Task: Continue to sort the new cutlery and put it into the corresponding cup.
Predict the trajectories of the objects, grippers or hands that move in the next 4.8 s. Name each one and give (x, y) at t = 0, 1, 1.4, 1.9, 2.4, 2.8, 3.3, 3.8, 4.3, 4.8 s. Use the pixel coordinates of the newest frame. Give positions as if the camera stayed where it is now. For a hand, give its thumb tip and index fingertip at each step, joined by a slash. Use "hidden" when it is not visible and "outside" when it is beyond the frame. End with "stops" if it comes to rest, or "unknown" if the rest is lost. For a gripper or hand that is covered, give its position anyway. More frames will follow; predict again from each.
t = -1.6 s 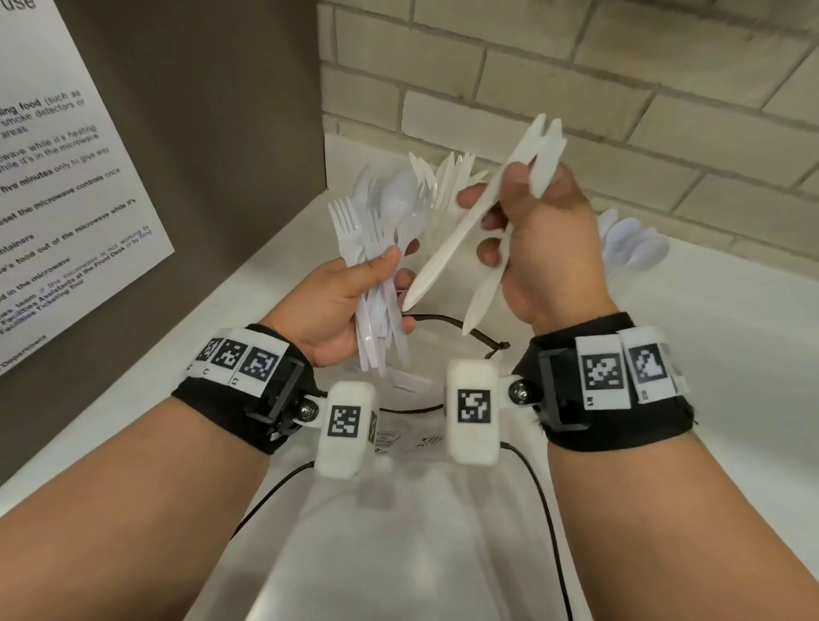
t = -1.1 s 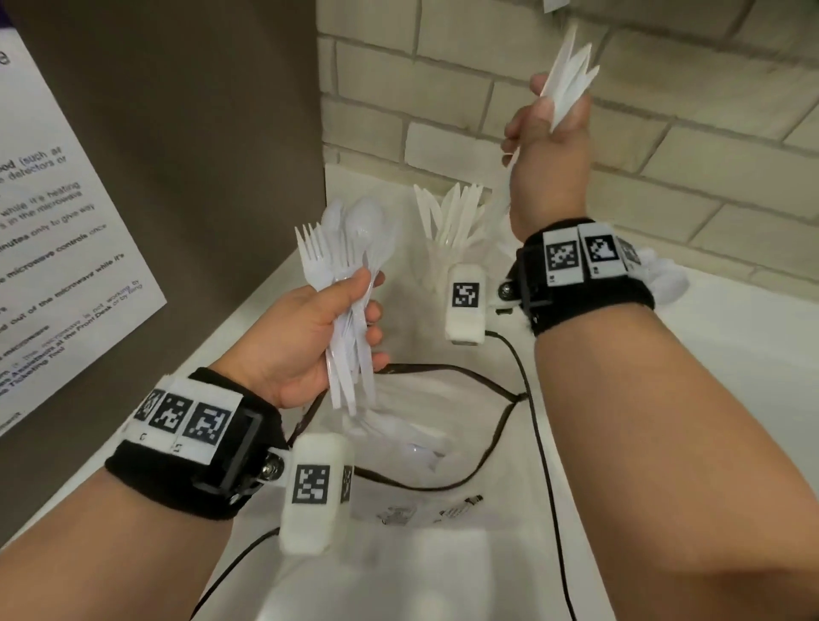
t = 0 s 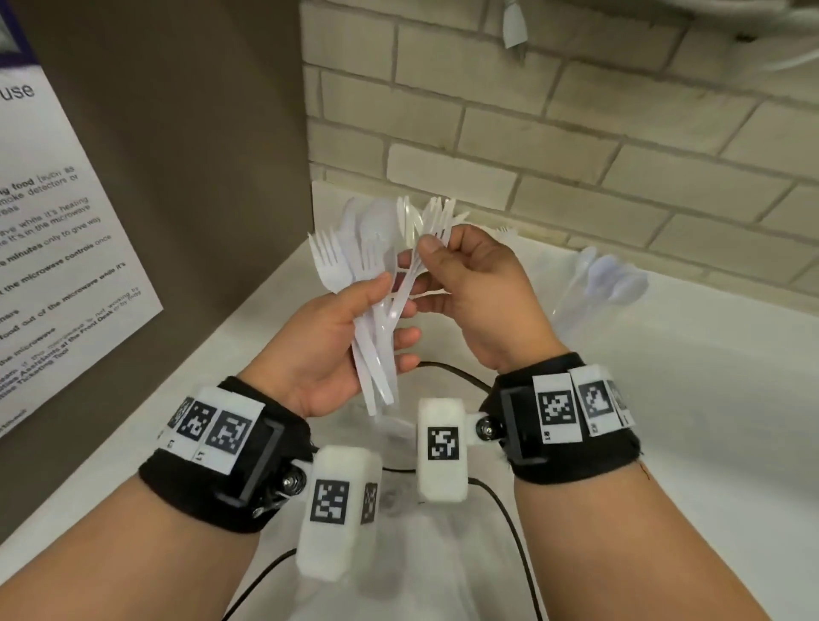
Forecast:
bunch of white plastic cutlery: (367, 294) (407, 331) (407, 329) (394, 326) (396, 322) (395, 327) (400, 329) (410, 337) (405, 346) (403, 335)
bunch of white plastic forks: (420, 262) (484, 310) (474, 305) (494, 298) (500, 297) (482, 287) (483, 299) (487, 292) (546, 242) (497, 285)
left hand: (395, 276)/(418, 283) (435, 315)/(453, 327) (436, 315)/(451, 315) (428, 318)/(440, 309) (434, 323)/(441, 312) (427, 316)/(445, 311) (431, 328)/(449, 309) (445, 353)/(457, 340) (434, 352)/(443, 355) (448, 340)/(447, 332)
right hand: (423, 242)/(423, 262) (444, 292)/(445, 298) (439, 300)/(441, 307) (488, 263)/(491, 266) (425, 276)/(455, 271) (461, 244)/(460, 266) (458, 249)/(464, 258) (433, 271)/(444, 268) (538, 191)/(533, 198) (426, 279)/(454, 256)

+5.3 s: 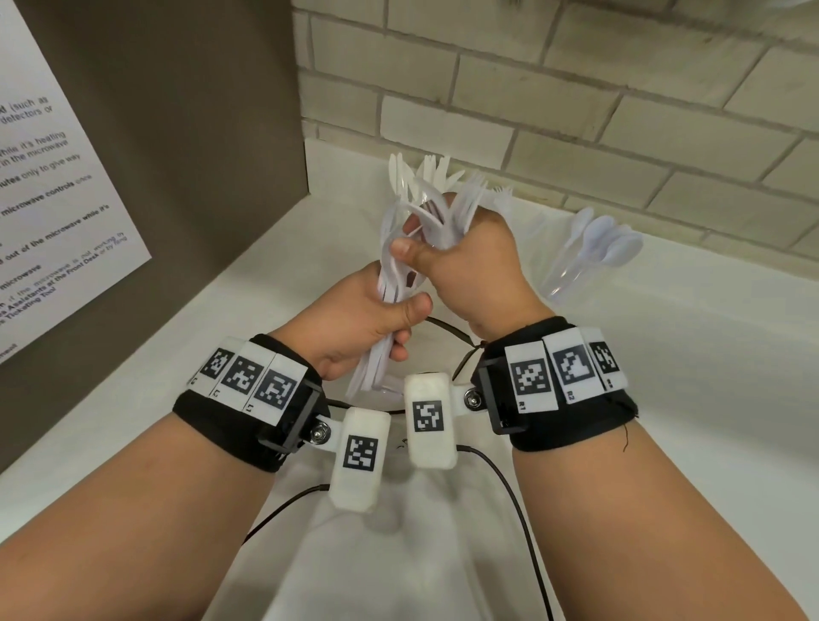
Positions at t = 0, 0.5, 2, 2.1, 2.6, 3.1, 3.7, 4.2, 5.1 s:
bunch of white plastic cutlery: (390, 288) (381, 272) (362, 267) (365, 263) (372, 248) (388, 255) (420, 251) (454, 280) (657, 177)
bunch of white plastic forks: (448, 237) (480, 241) (484, 258) (525, 229) (579, 122) (532, 192) hidden hidden hidden
left hand: (438, 296)/(432, 282) (411, 259)/(418, 263) (390, 250)/(404, 247) (394, 246)/(406, 244) (397, 243)/(419, 246) (416, 241)/(429, 252) (449, 243)/(459, 254) (505, 289)/(500, 281) (384, 363)/(384, 355)
right hand: (394, 238)/(409, 226) (448, 202)/(452, 198) (447, 232)/(442, 243) (489, 196)/(485, 204) (540, 100)/(564, 92) (503, 176)/(541, 158) (499, 124)/(491, 137) (439, 238)/(440, 182) (688, 180)/(690, 120)

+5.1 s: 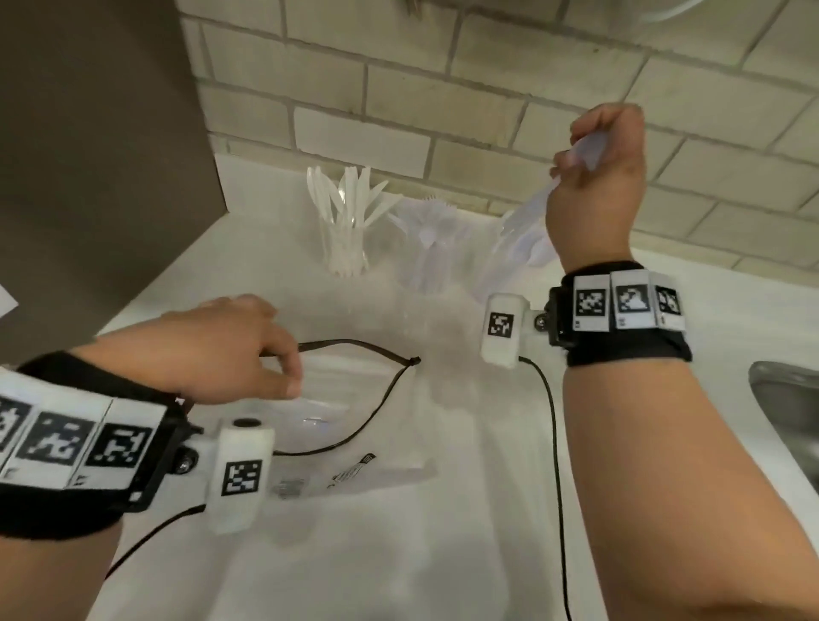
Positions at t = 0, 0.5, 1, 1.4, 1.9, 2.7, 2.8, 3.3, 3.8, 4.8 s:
bunch of white plastic cutlery: (557, 186) (508, 241) hidden hidden hidden hidden hidden hidden hidden hidden
bunch of white plastic cutlery: hidden hidden hidden (342, 429) (339, 422) (336, 360) (333, 363) (374, 339) (370, 360) (386, 289)
clear plastic bag with black zipper: (335, 416) (381, 406) (371, 411) (356, 429) (352, 432) (356, 438) (356, 442) (335, 439) stops
left hand: (304, 398)/(305, 387) (352, 454)/(355, 331) (358, 453)/(359, 345) (318, 477)/(333, 374) (312, 470)/(329, 357) (326, 417)/(337, 363) (322, 421)/(341, 372) (328, 379)/(331, 309) (377, 331)/(391, 317) (379, 388)/(386, 380)
right hand: (585, 187)/(578, 130) (516, 242)/(509, 225) (365, 335)/(345, 340) (353, 456)/(354, 399) (348, 454)/(357, 420) (335, 393)/(329, 349) (314, 406)/(319, 352) (336, 377)/(334, 335) (331, 397)/(336, 355) (331, 313)/(343, 287)

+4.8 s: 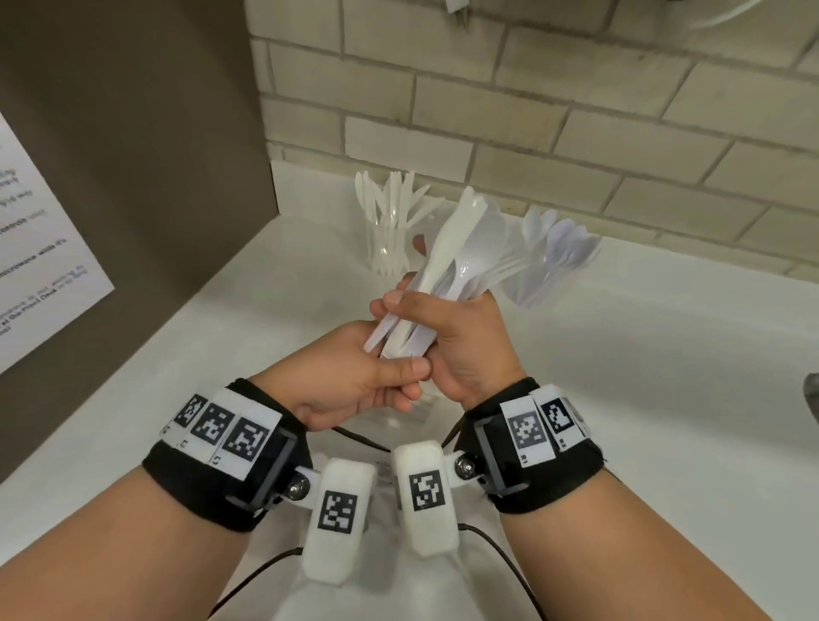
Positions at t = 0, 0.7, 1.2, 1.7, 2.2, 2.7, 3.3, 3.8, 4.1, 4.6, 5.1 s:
bunch of white plastic cutlery: (438, 279) (381, 289) (345, 273) (362, 305) (376, 320) (368, 326) (371, 315) (363, 315) (372, 325) (347, 308) (310, 266)
bunch of white plastic knives: hidden hidden hidden hidden (465, 232) (422, 275) (435, 271) (469, 273) (445, 285) (450, 247) (426, 152)
left hand: (427, 372)/(434, 365) (423, 285)/(429, 278) (394, 263)/(392, 277) (399, 319)/(445, 317) (414, 345)/(442, 342) (428, 328)/(414, 314) (410, 297)/(413, 313) (394, 302)/(429, 312) (409, 307)/(413, 337) (377, 292)/(394, 304) (343, 241)/(351, 258)
right hand: (387, 300)/(399, 276) (351, 369)/(351, 318) (347, 360)/(362, 344) (414, 249)/(399, 258) (497, 197)/(487, 204) (357, 286)/(384, 288) (421, 239)/(417, 246) (460, 213)/(446, 221) (379, 282)/(391, 273) (414, 212)/(416, 222) (415, 134)/(402, 146)

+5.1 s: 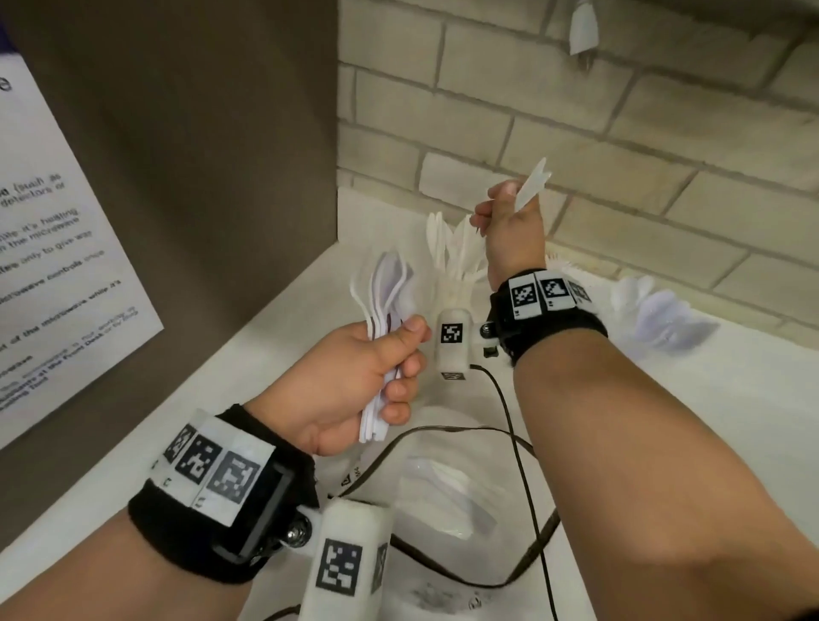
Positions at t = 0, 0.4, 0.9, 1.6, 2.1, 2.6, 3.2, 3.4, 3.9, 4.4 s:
bunch of white plastic cutlery: (383, 343) (406, 335) (461, 372) (472, 373) (463, 361) (457, 357) (474, 367) (454, 342) (474, 289) (483, 303)
bunch of white plastic forks: hidden hidden hidden (510, 361) (515, 365) (577, 343) (571, 352) (661, 296) (639, 231) (586, 254)
left hand: (425, 318)/(430, 335) (447, 315)/(450, 333) (506, 357)/(525, 379) (504, 351)/(527, 388) (494, 356)/(513, 368) (490, 351)/(485, 370) (507, 348)/(497, 364) (486, 325)/(493, 337) (504, 278)/(510, 290) (512, 287)/(519, 303)
right hand: (509, 185)/(491, 195) (475, 220)/(506, 191) (506, 301)/(520, 297) (515, 328)/(502, 343) (531, 327)/(514, 339) (582, 298)/(555, 312) (535, 314)/(532, 325) (640, 255)/(634, 255) (616, 215)/(630, 201) (566, 235)/(573, 231)

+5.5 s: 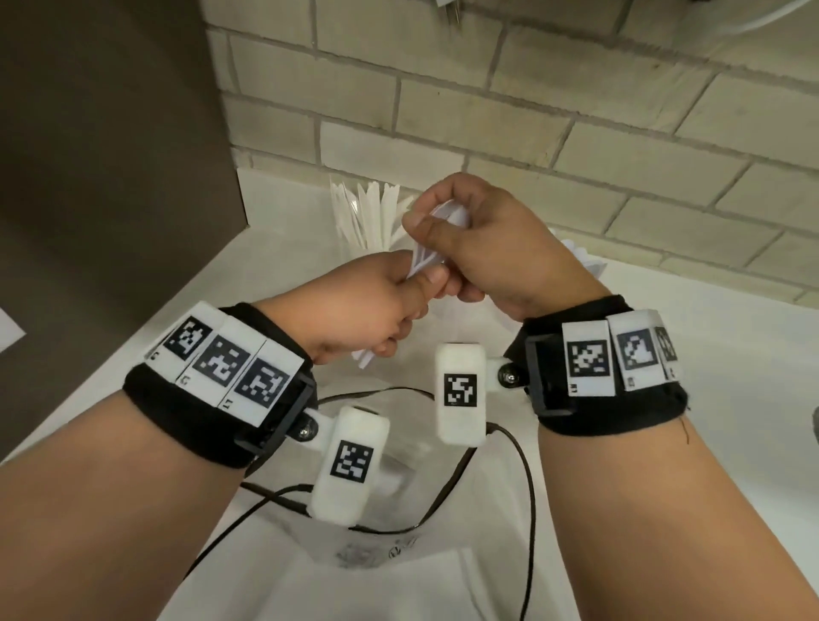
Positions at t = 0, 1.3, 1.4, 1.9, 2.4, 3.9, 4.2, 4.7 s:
bunch of white plastic cutlery: (389, 457) (389, 457) (389, 457) (389, 457) (380, 472) (382, 477) (405, 430) (445, 377)
clear plastic bag with black zipper: (397, 476) (427, 443) (415, 440) (395, 466) (393, 453) (389, 461) (378, 462) (388, 458)
left hand: (447, 261)/(447, 297) (409, 474)/(427, 378) (408, 454)/(424, 381) (375, 539)/(383, 422) (346, 513)/(366, 417) (322, 493)/(328, 486) (333, 485)/(332, 480) (356, 504)/(345, 485)
right hand: (404, 212)/(416, 211) (533, 249)/(547, 219) (515, 269)/(504, 256) (378, 506)/(414, 429) (395, 481)/(401, 442) (395, 478)/(400, 457) (395, 456)/(395, 416) (398, 398)/(413, 366)

